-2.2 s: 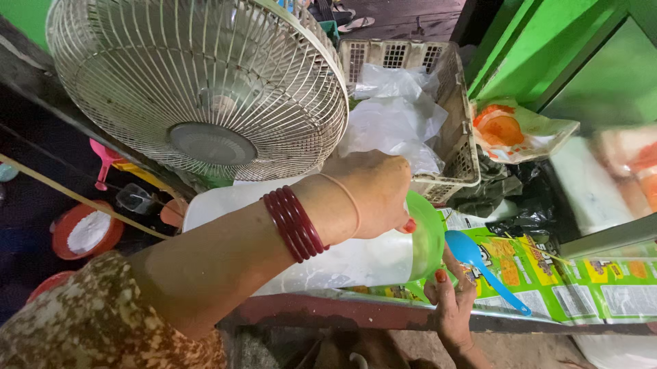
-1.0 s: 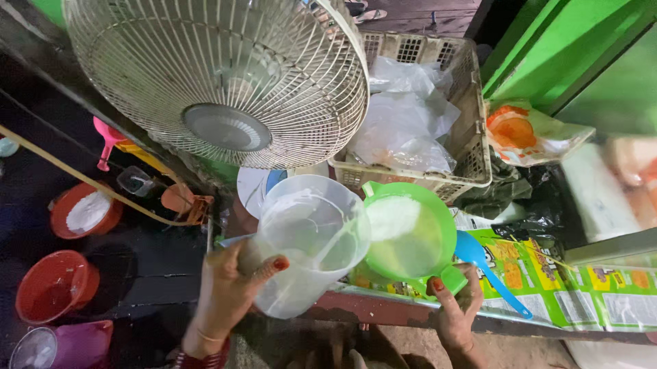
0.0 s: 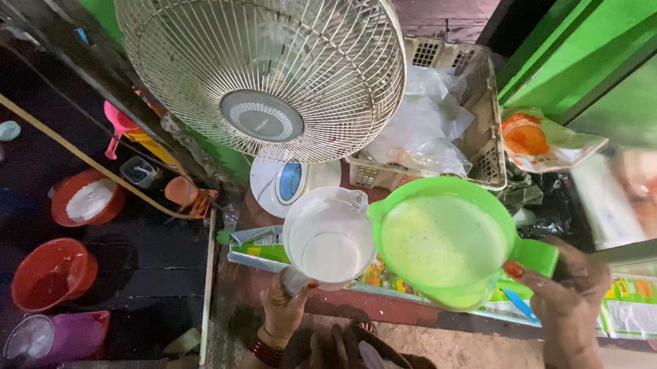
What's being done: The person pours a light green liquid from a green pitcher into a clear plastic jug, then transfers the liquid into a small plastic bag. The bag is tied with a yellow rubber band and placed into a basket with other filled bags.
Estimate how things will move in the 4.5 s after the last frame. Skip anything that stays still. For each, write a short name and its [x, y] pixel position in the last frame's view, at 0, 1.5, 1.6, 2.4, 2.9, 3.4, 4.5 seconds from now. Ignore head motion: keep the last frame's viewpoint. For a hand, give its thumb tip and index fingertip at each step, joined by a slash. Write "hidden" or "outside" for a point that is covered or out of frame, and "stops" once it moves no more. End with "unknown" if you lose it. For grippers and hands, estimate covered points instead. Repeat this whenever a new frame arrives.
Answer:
green plastic pitcher: [446, 244] [457, 230] [454, 231] [451, 237] [468, 229] [475, 208] [434, 223]
left hand: [314, 280]/[298, 260] [324, 281]/[324, 275] [319, 281]/[323, 277] [323, 281]/[301, 264] [327, 285]/[313, 268] [323, 283]/[299, 267] [312, 285]/[303, 275]
right hand: [525, 278]/[529, 253] [430, 228]/[441, 193] [426, 226]/[436, 194] [395, 223]/[426, 202] [375, 225]/[401, 200] [356, 243]/[378, 208] [485, 236]/[496, 222]

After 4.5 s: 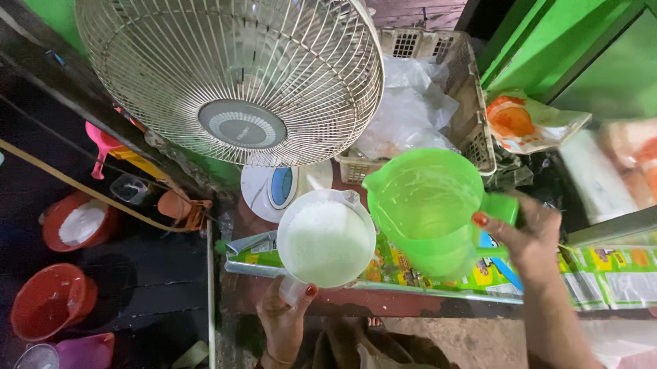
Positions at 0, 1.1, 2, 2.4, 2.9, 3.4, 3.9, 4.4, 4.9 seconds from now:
clear plastic jug: [325, 241] [324, 258] [337, 239] [335, 242] [328, 239] [320, 225] [309, 218] [312, 212] [311, 205]
green plastic pitcher: [428, 212] [418, 223] [416, 226] [421, 222] [423, 222] [423, 223] [426, 226] [430, 230] [437, 236]
left hand: [313, 285]/[303, 276] [283, 285]/[277, 272] [342, 223]/[295, 240] [376, 195]/[325, 207] [403, 188]/[359, 192] [422, 190]/[392, 180] [429, 195]/[400, 184] [439, 195]/[416, 184] [448, 199]/[434, 180]
right hand: [479, 220]/[489, 205] [453, 257]/[466, 242] [429, 272]/[429, 261] [433, 271]/[433, 267] [432, 270]/[432, 263] [428, 270]/[428, 264] [426, 271]/[427, 266] [430, 273]/[429, 268] [430, 274]/[429, 271]

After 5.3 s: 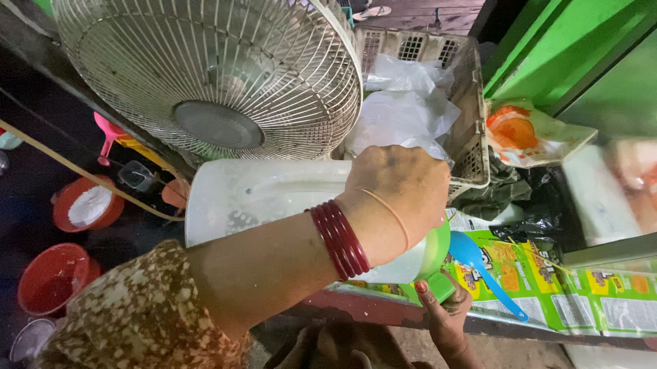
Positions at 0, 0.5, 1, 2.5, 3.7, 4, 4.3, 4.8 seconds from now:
clear plastic jug: [298, 205] [279, 227] [314, 203] [260, 245] [271, 236] stops
green plastic pitcher: [433, 249] [414, 236] [435, 293] [403, 234] stops
small translucent plastic bag: [402, 120] [402, 120] [402, 120] [398, 119] [466, 315] [369, 347] [311, 354] [315, 368]
left hand: [431, 199]/[422, 194] [400, 219]/[363, 224] [445, 238]/[443, 232] [222, 279]/[221, 273] [390, 290]/[397, 282] [337, 347]/[331, 342] [318, 334]/[311, 326] [330, 349]/[308, 324]
right hand: [420, 284]/[420, 284] [421, 281]/[422, 283] [422, 281]/[423, 273] [397, 159]/[386, 142] [520, 270]/[510, 266] [422, 294]/[432, 290] [383, 314]/[374, 295] [354, 331]/[354, 340]

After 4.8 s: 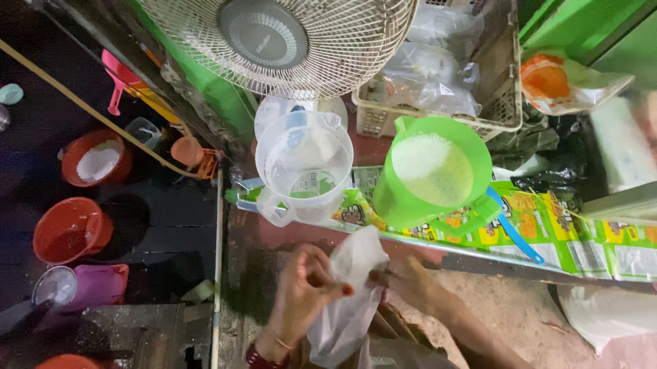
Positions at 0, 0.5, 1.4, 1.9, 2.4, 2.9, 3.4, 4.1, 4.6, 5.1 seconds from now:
green plastic pitcher: [432, 174] [432, 174] [430, 174] [477, 202] [526, 206] [578, 226] [616, 241] [587, 229] [576, 217] [583, 205]
small translucent plastic bag: [347, 292] [356, 293] [383, 258] [414, 244] [451, 159] [485, 164] [515, 199] [503, 201] [489, 198] [493, 193]
left hand: [351, 287]/[330, 264] [333, 308]/[325, 266] [334, 286]/[326, 239] [366, 252]/[356, 193] [371, 179]/[345, 106] [417, 188]/[415, 121] [449, 213]/[466, 155] [452, 228]/[465, 149] [440, 225]/[448, 150] [441, 218]/[446, 141]
right hand: [371, 276]/[370, 286] [387, 299]/[387, 292] [454, 221]/[451, 212] [508, 243]/[508, 246] [541, 247]/[550, 253] [630, 274]/[622, 263] outside outside [641, 253]/[641, 231] [644, 237]/[642, 214]

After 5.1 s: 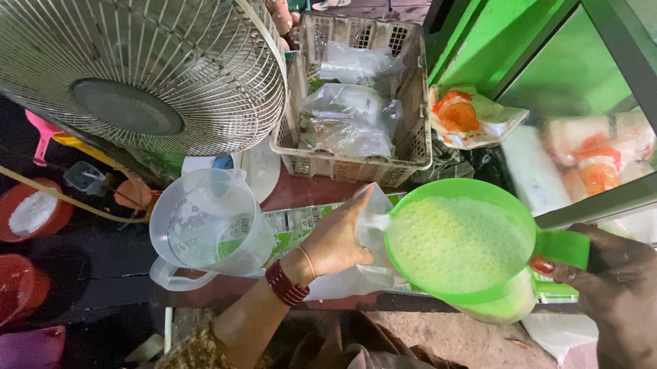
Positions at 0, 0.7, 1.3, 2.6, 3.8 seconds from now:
green plastic pitcher: [464, 248] [471, 234] [482, 223] [481, 225] [474, 224]
left hand: [369, 256]/[368, 179] [375, 243]/[378, 167] [386, 247]/[374, 160] [373, 251]/[357, 170] [370, 253]/[352, 176]
right hand: [542, 265]/[541, 241] [548, 246]/[554, 231] [559, 235]/[565, 216] [546, 226]/[561, 202] [517, 214]/[534, 196]

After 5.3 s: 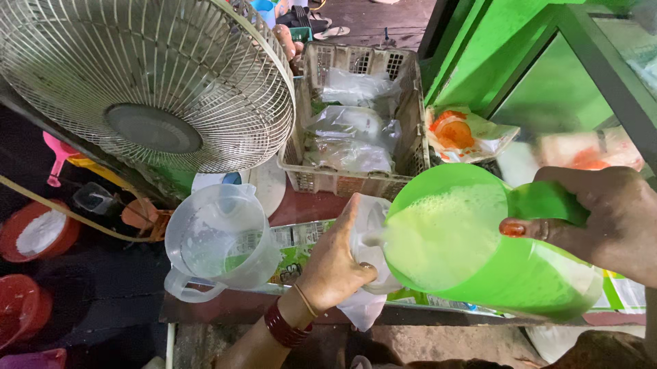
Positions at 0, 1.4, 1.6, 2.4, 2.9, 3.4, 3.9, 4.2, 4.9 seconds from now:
green plastic pitcher: [483, 240] [490, 241] [491, 243] [492, 243] [490, 245] [486, 249] [491, 248] [495, 254] [486, 249]
left hand: [372, 270]/[348, 192] [369, 271]/[348, 198] [369, 273]/[349, 198] [371, 276]/[350, 201] [368, 281]/[348, 204] [365, 281]/[342, 207] [362, 282]/[341, 210] [359, 280]/[337, 207] [355, 286]/[334, 210]
right hand: [503, 231]/[520, 208] [489, 228]/[514, 215] [491, 233]/[512, 217] [490, 234]/[511, 214] [486, 239]/[509, 216] [483, 241]/[506, 224] [488, 242]/[514, 223] [489, 248]/[515, 229] [480, 245]/[501, 224]

